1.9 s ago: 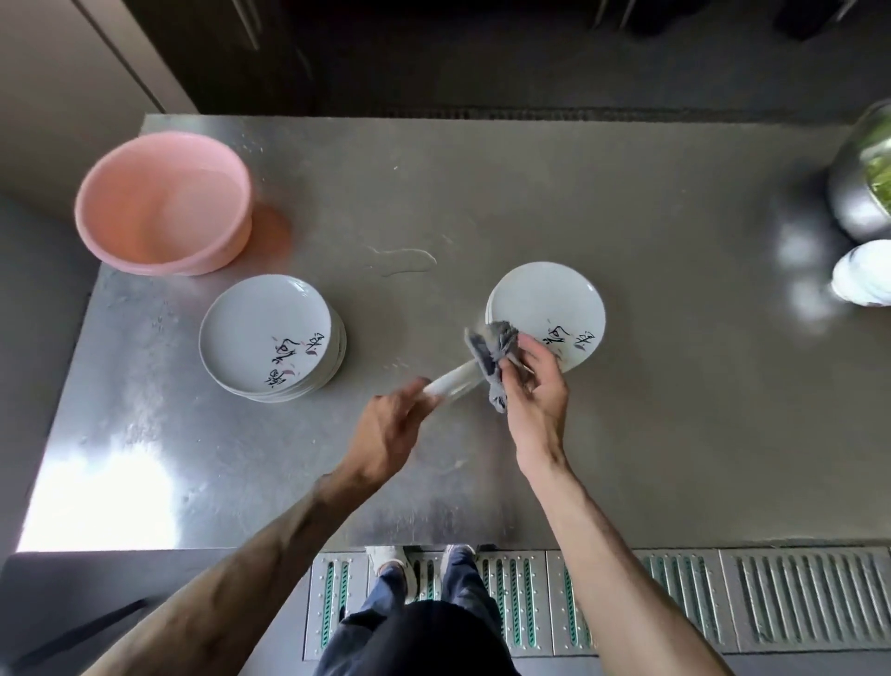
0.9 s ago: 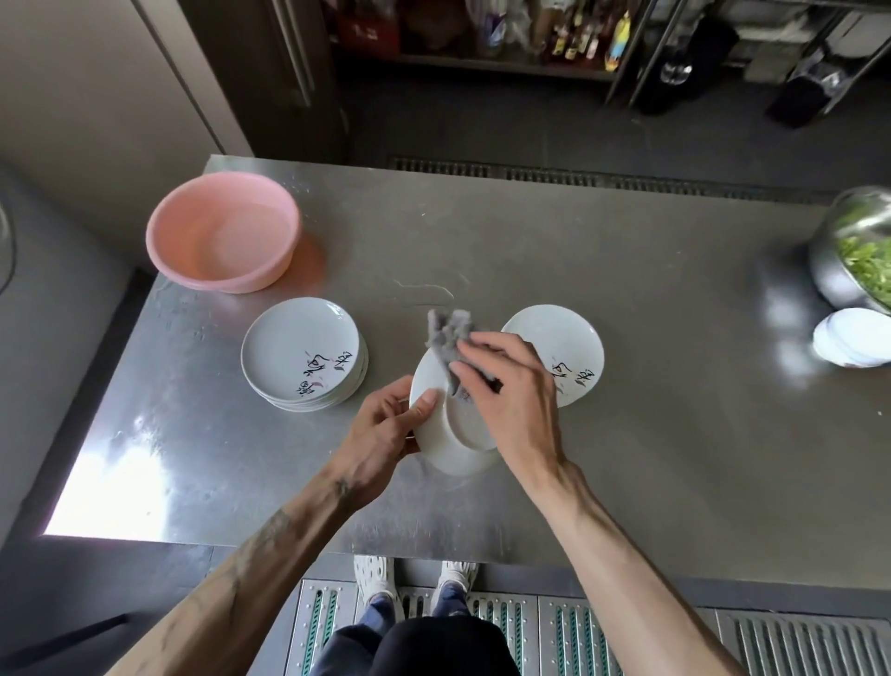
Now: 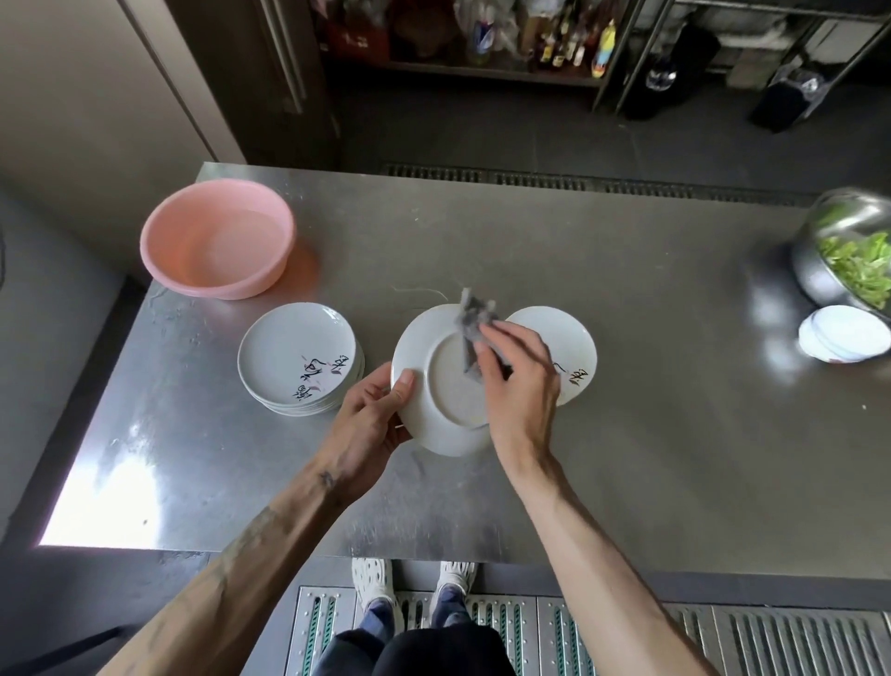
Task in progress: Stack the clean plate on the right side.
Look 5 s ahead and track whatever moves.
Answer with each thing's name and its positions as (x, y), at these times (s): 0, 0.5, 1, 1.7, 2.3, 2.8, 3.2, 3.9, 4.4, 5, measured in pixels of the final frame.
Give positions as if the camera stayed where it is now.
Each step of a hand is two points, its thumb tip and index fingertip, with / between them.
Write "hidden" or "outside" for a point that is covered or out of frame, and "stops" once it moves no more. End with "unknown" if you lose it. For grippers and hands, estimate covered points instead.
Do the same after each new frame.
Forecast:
grey cloth: (477, 329) (414, 361) (437, 357) (426, 365) (421, 369) (456, 369) (486, 324) (435, 318) (493, 361) (536, 364)
white plate with calligraphy: (451, 381) (447, 371) (443, 364) (429, 353) (426, 350) (429, 349) (451, 384) (454, 394) (454, 366) (498, 351)
left hand: (413, 372)/(435, 366) (410, 375)/(427, 362) (404, 361)/(423, 351) (396, 355)/(414, 350) (388, 352)/(407, 350) (382, 353)/(403, 342) (407, 377)/(427, 374) (423, 377)/(439, 381) (423, 361)/(435, 361) (473, 363)/(461, 386)
right hand: (485, 344)/(486, 323) (431, 390)/(424, 367) (456, 380)/(449, 359) (436, 391)/(436, 369) (431, 397)/(432, 372) (463, 402)/(465, 377) (496, 329)/(493, 311) (454, 324)/(443, 306) (491, 387)/(493, 364) (542, 311)/(541, 337)

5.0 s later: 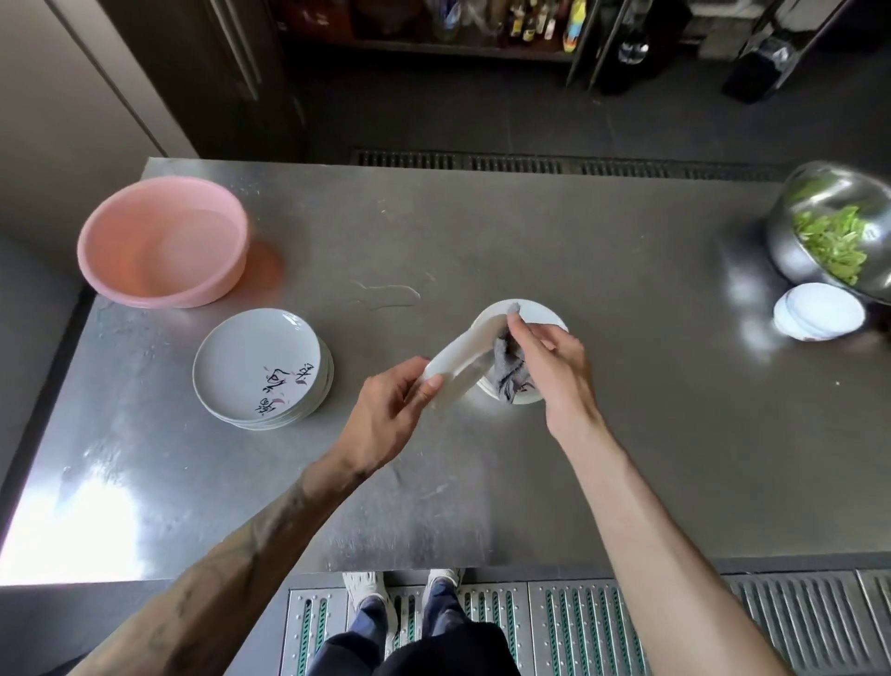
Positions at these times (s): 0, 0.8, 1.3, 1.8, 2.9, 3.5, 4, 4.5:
grey cloth: (508, 367) (573, 354) (569, 378) (581, 383) (420, 394) (418, 429) (412, 426) (396, 402)
white plate with calligraphy: (468, 355) (515, 333) (519, 339) stops
white plate with calligraphy: (256, 365) (256, 365) (256, 365) (256, 365) (259, 367) (402, 440) (410, 443) (410, 443)
left hand: (440, 372)/(429, 396) (500, 380)/(464, 326) (501, 390)/(481, 324) (501, 392)/(478, 334) (197, 398)/(207, 377) (348, 452)/(365, 422) (395, 486)/(361, 419) (399, 490)/(360, 417)
right hand: (512, 310)/(513, 337) (565, 344)/(574, 333) (569, 348)/(574, 355) (588, 377)/(592, 364) (424, 385)/(426, 372) (421, 429)/(422, 413) (420, 456)/(416, 427) (407, 433)/(398, 411)

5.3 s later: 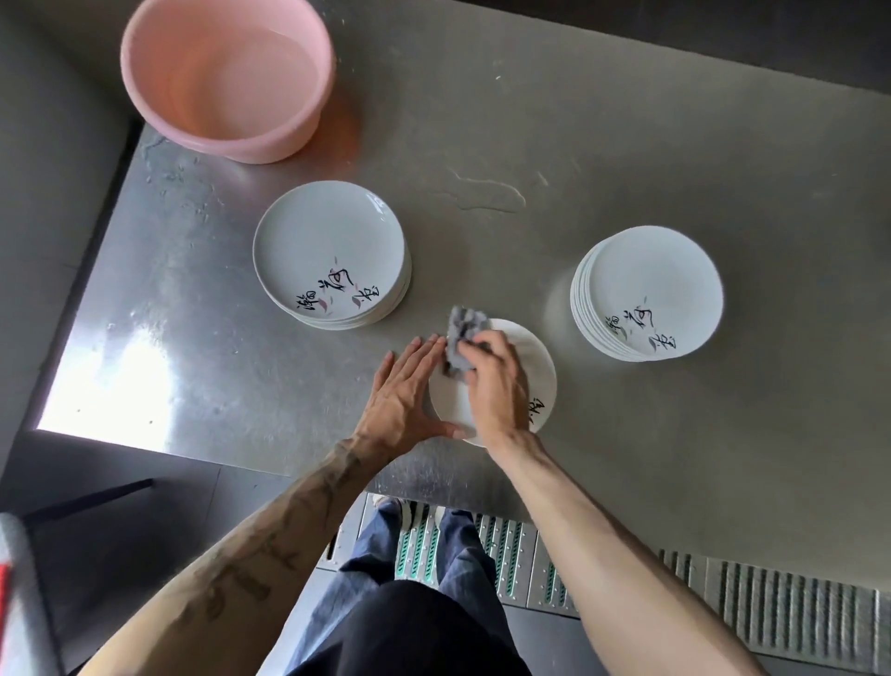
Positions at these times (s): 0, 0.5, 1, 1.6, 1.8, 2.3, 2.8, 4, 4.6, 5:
grey cloth: (465, 337) (449, 384) (463, 400) (469, 404) (461, 393) (505, 406) (477, 402) (477, 358) (503, 346) (521, 389)
right hand: (468, 371)/(460, 345) (461, 415)/(445, 394) (483, 426)/(462, 407) (484, 430)/(470, 406) (477, 420)/(462, 397) (514, 434)/(507, 409) (473, 423)/(474, 411) (502, 398)/(487, 375) (536, 367)/(516, 353) (539, 421)/(535, 402)

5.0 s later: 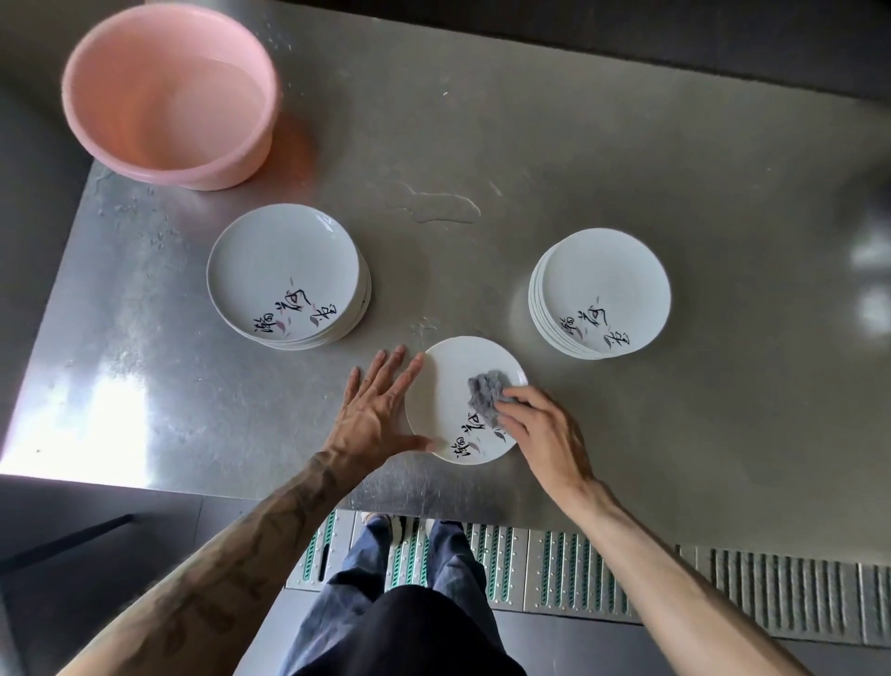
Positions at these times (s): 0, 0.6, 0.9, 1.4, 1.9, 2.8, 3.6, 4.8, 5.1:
grey cloth: (487, 394) (500, 391) (470, 428) (497, 423) (545, 398) (424, 310) (481, 284) (482, 257) (474, 253)
white plate with calligraphy: (466, 399) (466, 399) (466, 399) (466, 399) (482, 377) (478, 369) (462, 367) (455, 351) (448, 355)
left hand: (433, 447)/(413, 352) (436, 445)/(415, 351) (445, 448)/(412, 353) (445, 457)/(432, 382) (448, 421)/(458, 394) (428, 366)/(452, 371) (400, 366)/(415, 375) (389, 356)/(420, 356) (372, 359)/(410, 358)
right hand: (506, 424)/(501, 407) (509, 421)/(509, 404) (460, 463)/(470, 438) (489, 463)/(500, 439) (545, 420)/(555, 402) (454, 353)/(448, 313) (506, 343)/(498, 296) (519, 319)/(507, 271) (513, 298)/(493, 257)

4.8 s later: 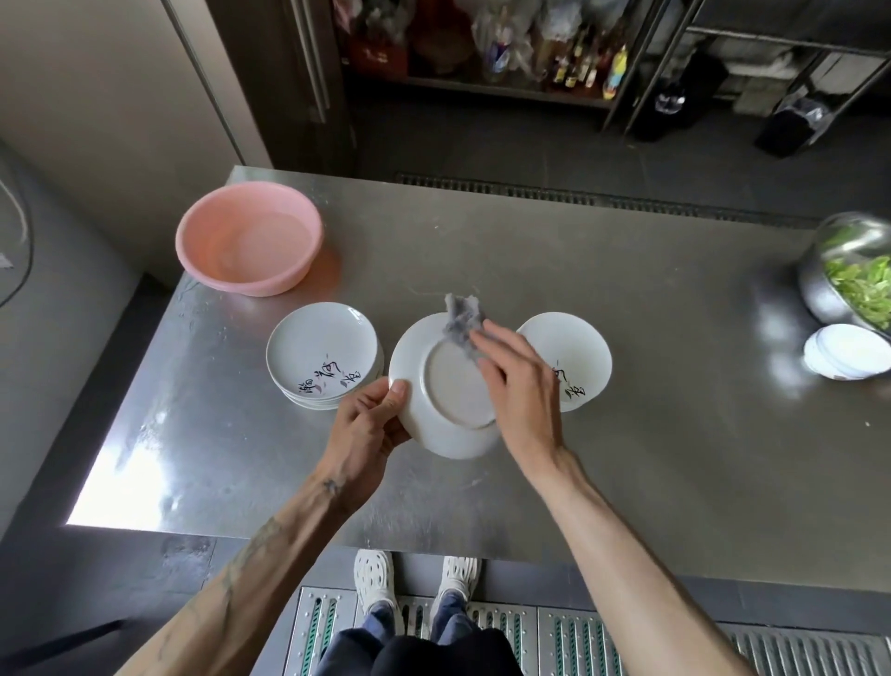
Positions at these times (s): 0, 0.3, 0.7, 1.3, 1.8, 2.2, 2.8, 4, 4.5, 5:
grey cloth: (464, 322) (458, 320) (418, 352) (442, 375) (444, 374) (438, 372) (460, 371) (529, 368) (588, 364) (620, 362)
white plate with calligraphy: (450, 385) (445, 386) (446, 376) (438, 368) (441, 360) (444, 357) (440, 349) (477, 382) (542, 372) (568, 351)
left hand: (408, 383)/(426, 388) (398, 384)/(421, 387) (397, 379)/(417, 383) (399, 378)/(418, 377) (406, 370)/(426, 366) (410, 376)/(425, 371) (397, 364)/(417, 356) (443, 384)/(455, 397) (511, 384)/(514, 384) (545, 383)/(519, 335)
right hand: (489, 360)/(479, 330) (484, 346)/(470, 322) (447, 388)/(434, 360) (462, 418)/(453, 386) (438, 404)/(447, 386) (431, 402)/(440, 376) (465, 409)/(468, 383) (530, 348)/(524, 352) (578, 354)/(585, 342) (612, 370)/(624, 348)

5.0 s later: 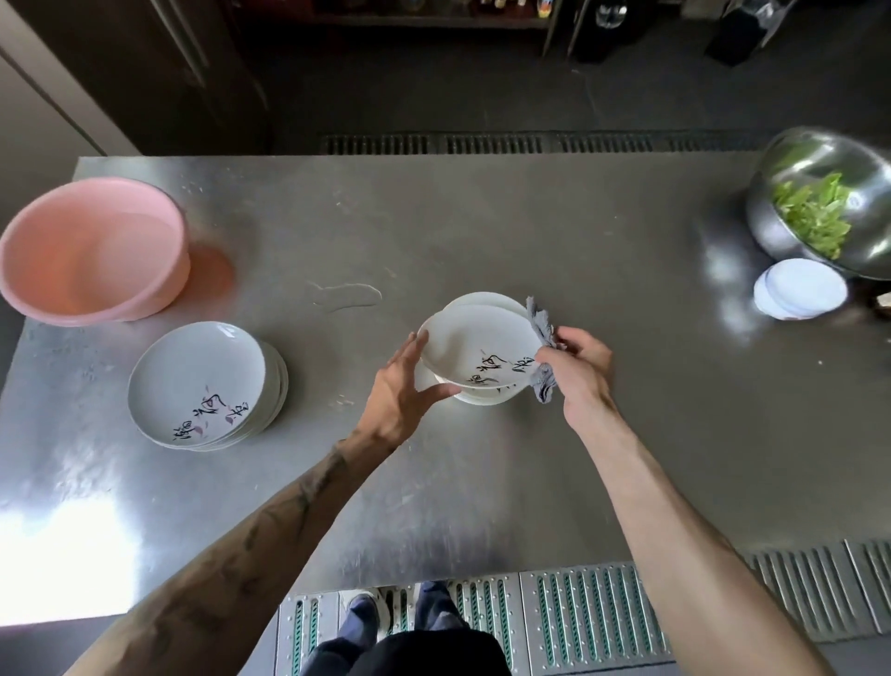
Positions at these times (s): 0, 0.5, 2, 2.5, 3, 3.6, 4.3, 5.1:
grey cloth: (543, 350) (536, 352) (364, 432) (348, 429) (380, 451) (333, 440) stops
white plate with calligraphy: (198, 385) (198, 385) (197, 385) (324, 436) (369, 473) (375, 463) stops
left hand: (457, 390)/(425, 334) (465, 389)/(442, 323) (151, 428)/(131, 410) (259, 461)/(266, 427) (321, 492)/(323, 450) (362, 522)/(320, 444) stops
right hand: (535, 360)/(545, 333) (539, 336)/(541, 338) (363, 428)/(369, 409) (350, 430)/(355, 410) (383, 495)/(385, 454) (338, 479)/(334, 450) (334, 481)/(328, 453) (334, 486)/(326, 460)

